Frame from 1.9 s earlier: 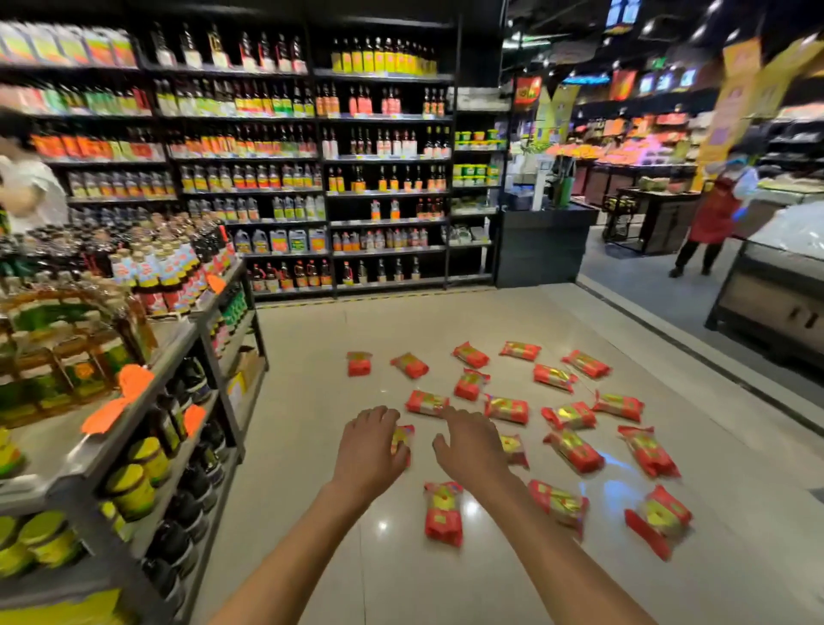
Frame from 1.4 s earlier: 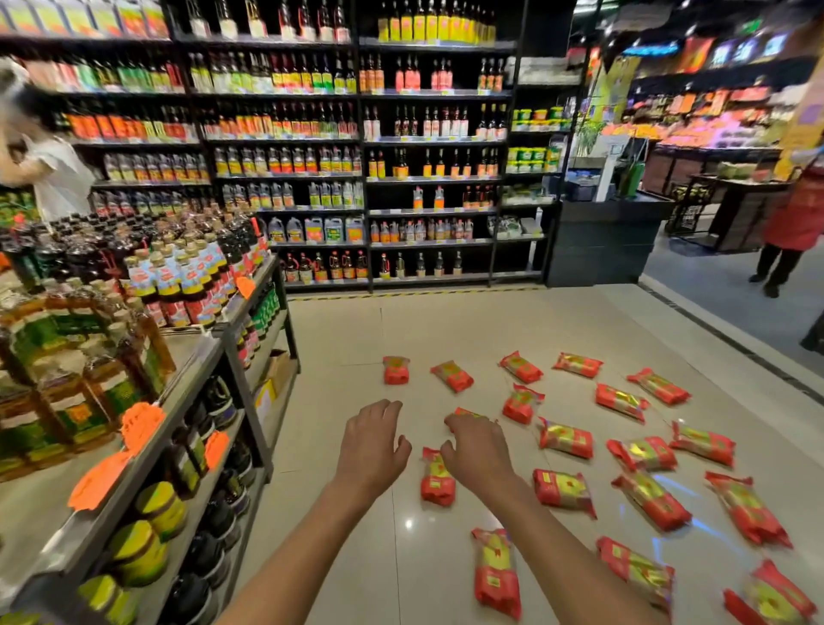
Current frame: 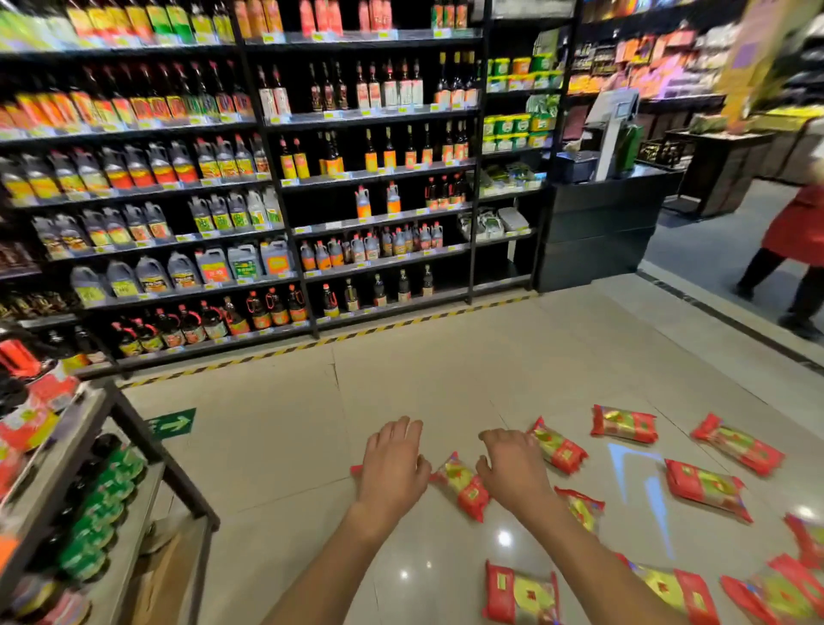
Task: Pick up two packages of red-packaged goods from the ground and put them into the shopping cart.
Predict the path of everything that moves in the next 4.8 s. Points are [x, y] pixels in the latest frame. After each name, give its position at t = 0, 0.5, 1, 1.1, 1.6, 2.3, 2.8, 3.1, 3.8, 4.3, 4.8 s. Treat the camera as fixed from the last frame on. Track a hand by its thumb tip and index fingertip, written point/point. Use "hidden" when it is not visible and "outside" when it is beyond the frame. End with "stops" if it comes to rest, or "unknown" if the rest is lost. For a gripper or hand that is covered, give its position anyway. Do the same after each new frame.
red and gold pack of paper cups: [357, 474] [357, 474] [357, 474] [357, 474] [373, 491] [405, 447] [451, 284] [487, 229] [541, 301] outside hidden
red and gold pack of paper cups: [462, 486] [462, 486] [462, 486] [462, 486] [457, 487] [460, 440] [513, 284] [546, 245] [574, 386] outside hidden
left hand: [421, 461]/[419, 428] [400, 369]/[390, 359] [406, 416]/[397, 415] [405, 438]/[393, 440] [385, 483]/[365, 496] [409, 437]/[397, 449] [453, 271]/[437, 277] [484, 223]/[472, 222] [534, 300]/[549, 302] outside unknown
right hand: [480, 456]/[480, 438] [467, 375]/[468, 367] [460, 415]/[465, 410] [458, 440]/[465, 433] [455, 482]/[473, 484] [455, 432]/[474, 440] [507, 276]/[533, 287] [538, 238]/[569, 249] [559, 359]/[591, 419] outside unknown

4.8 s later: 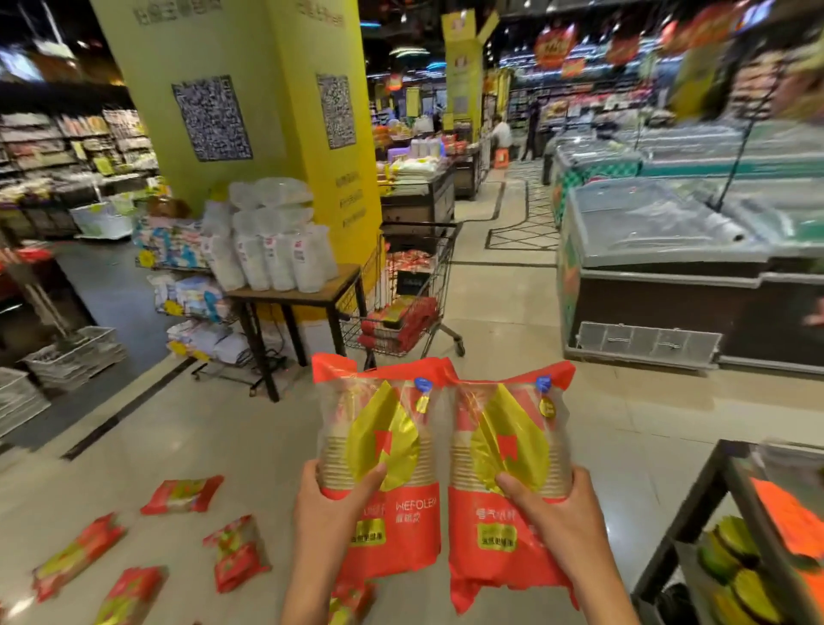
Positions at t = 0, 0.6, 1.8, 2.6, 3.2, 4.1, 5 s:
red and gold pack of paper cups: [380, 466] [494, 321] [465, 230] [420, 217] [393, 250] [401, 291] [405, 241]
red and gold pack of paper cups: [510, 479] [573, 340] [503, 239] [443, 223] [410, 254] [415, 291] hidden
left hand: [386, 470]/[349, 465] [497, 327]/[468, 331] [464, 238]/[447, 244] [419, 227]/[407, 233] [394, 249]/[381, 269] [404, 290]/[397, 304] [376, 229]/[362, 234]
right hand: [498, 481]/[542, 470] [568, 331]/[595, 340] [501, 236]/[513, 237] [442, 218]/[450, 223] [409, 248]/[415, 255] [412, 286]/[418, 289] [375, 238]/[365, 238]

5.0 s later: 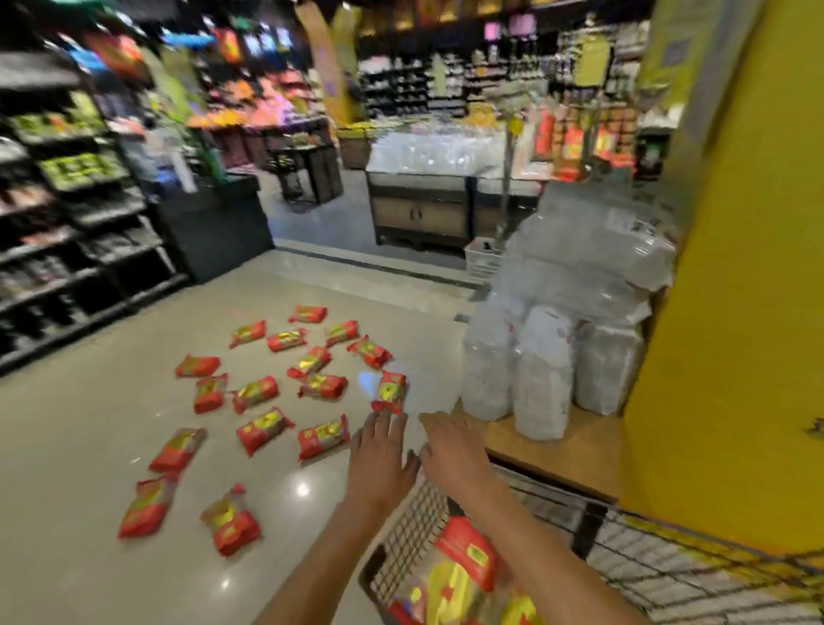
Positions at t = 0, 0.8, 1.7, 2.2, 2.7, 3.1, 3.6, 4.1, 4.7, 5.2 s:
red and gold pack of paper cups: [148, 505] [148, 505] [148, 505] [148, 505] [148, 505] [148, 505] [146, 512] [148, 487] [152, 360] [157, 318]
red and gold pack of paper cups: [232, 521] [232, 521] [232, 521] [232, 521] [232, 521] [232, 521] [229, 520] [209, 477] [184, 370] [164, 342]
left hand: [418, 452]/[403, 420] [25, 513]/[22, 481] [17, 404]/[22, 387] [62, 391]/[71, 382] [129, 424]/[131, 428] [157, 495]/[150, 494] [150, 506]/[144, 515] [145, 475]/[137, 482] [126, 345]/[139, 346] [127, 310]/[146, 303]
right hand: [428, 465]/[425, 436] [94, 459]/[94, 448] [51, 388]/[60, 378] [93, 379]/[107, 372] [168, 420]/[177, 422] [206, 487]/[224, 478] [218, 508]/[235, 509] [202, 460]/[214, 469] [174, 351]/[186, 363] [148, 320]/[157, 336]

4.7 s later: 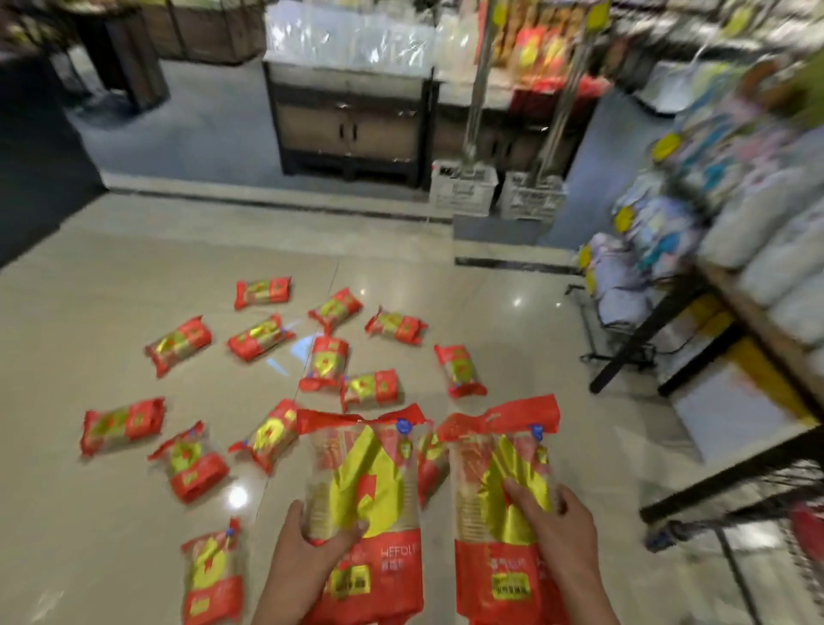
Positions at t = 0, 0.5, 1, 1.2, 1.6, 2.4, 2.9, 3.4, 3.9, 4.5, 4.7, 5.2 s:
red and gold pack of paper cups: [364, 513] [572, 449] [805, 435] outside outside outside outside outside outside outside outside outside
red and gold pack of paper cups: [506, 509] [780, 523] outside outside hidden hidden outside outside outside outside outside outside
left hand: [375, 529]/[327, 500] [605, 479]/[554, 424] [817, 481]/[760, 412] outside outside unknown
right hand: [505, 486]/[524, 498] outside outside outside unknown

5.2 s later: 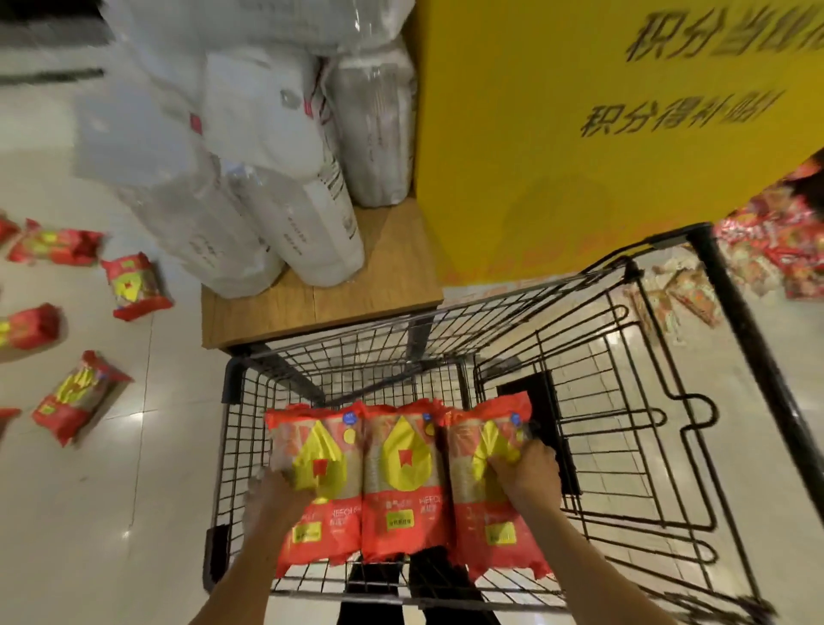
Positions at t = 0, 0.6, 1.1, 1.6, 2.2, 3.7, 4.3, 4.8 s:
red and gold pack of paper cups: [317, 483] [296, 496] stops
left hand: [325, 497]/[275, 485] outside outside unknown
right hand: [487, 461]/[522, 453] [46, 469]/[10, 412] outside outside outside outside outside outside

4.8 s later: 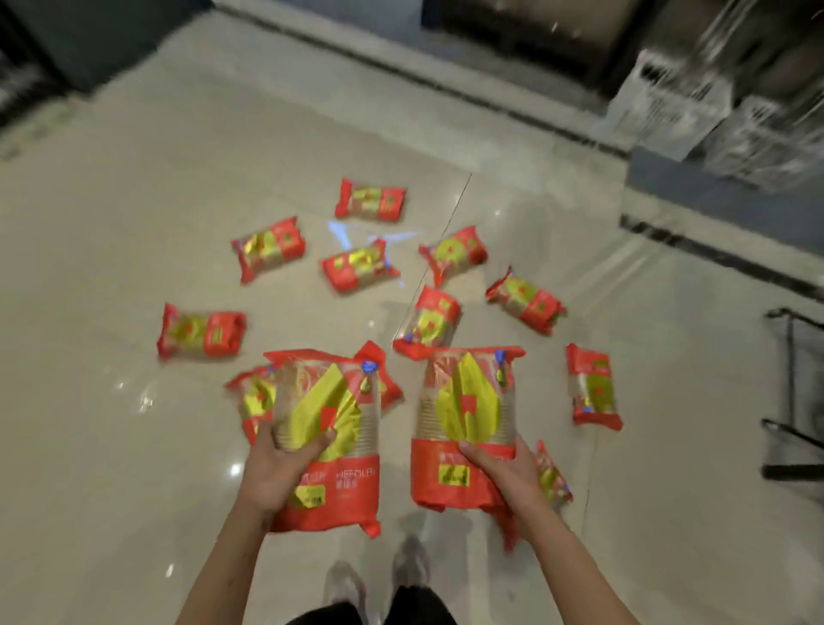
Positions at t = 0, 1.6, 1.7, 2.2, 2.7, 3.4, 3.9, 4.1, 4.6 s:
red and gold pack of paper cups: [327, 441] hidden hidden hidden hidden hidden hidden outside outside
red and gold pack of paper cups: [465, 428] hidden hidden hidden hidden hidden hidden hidden outside

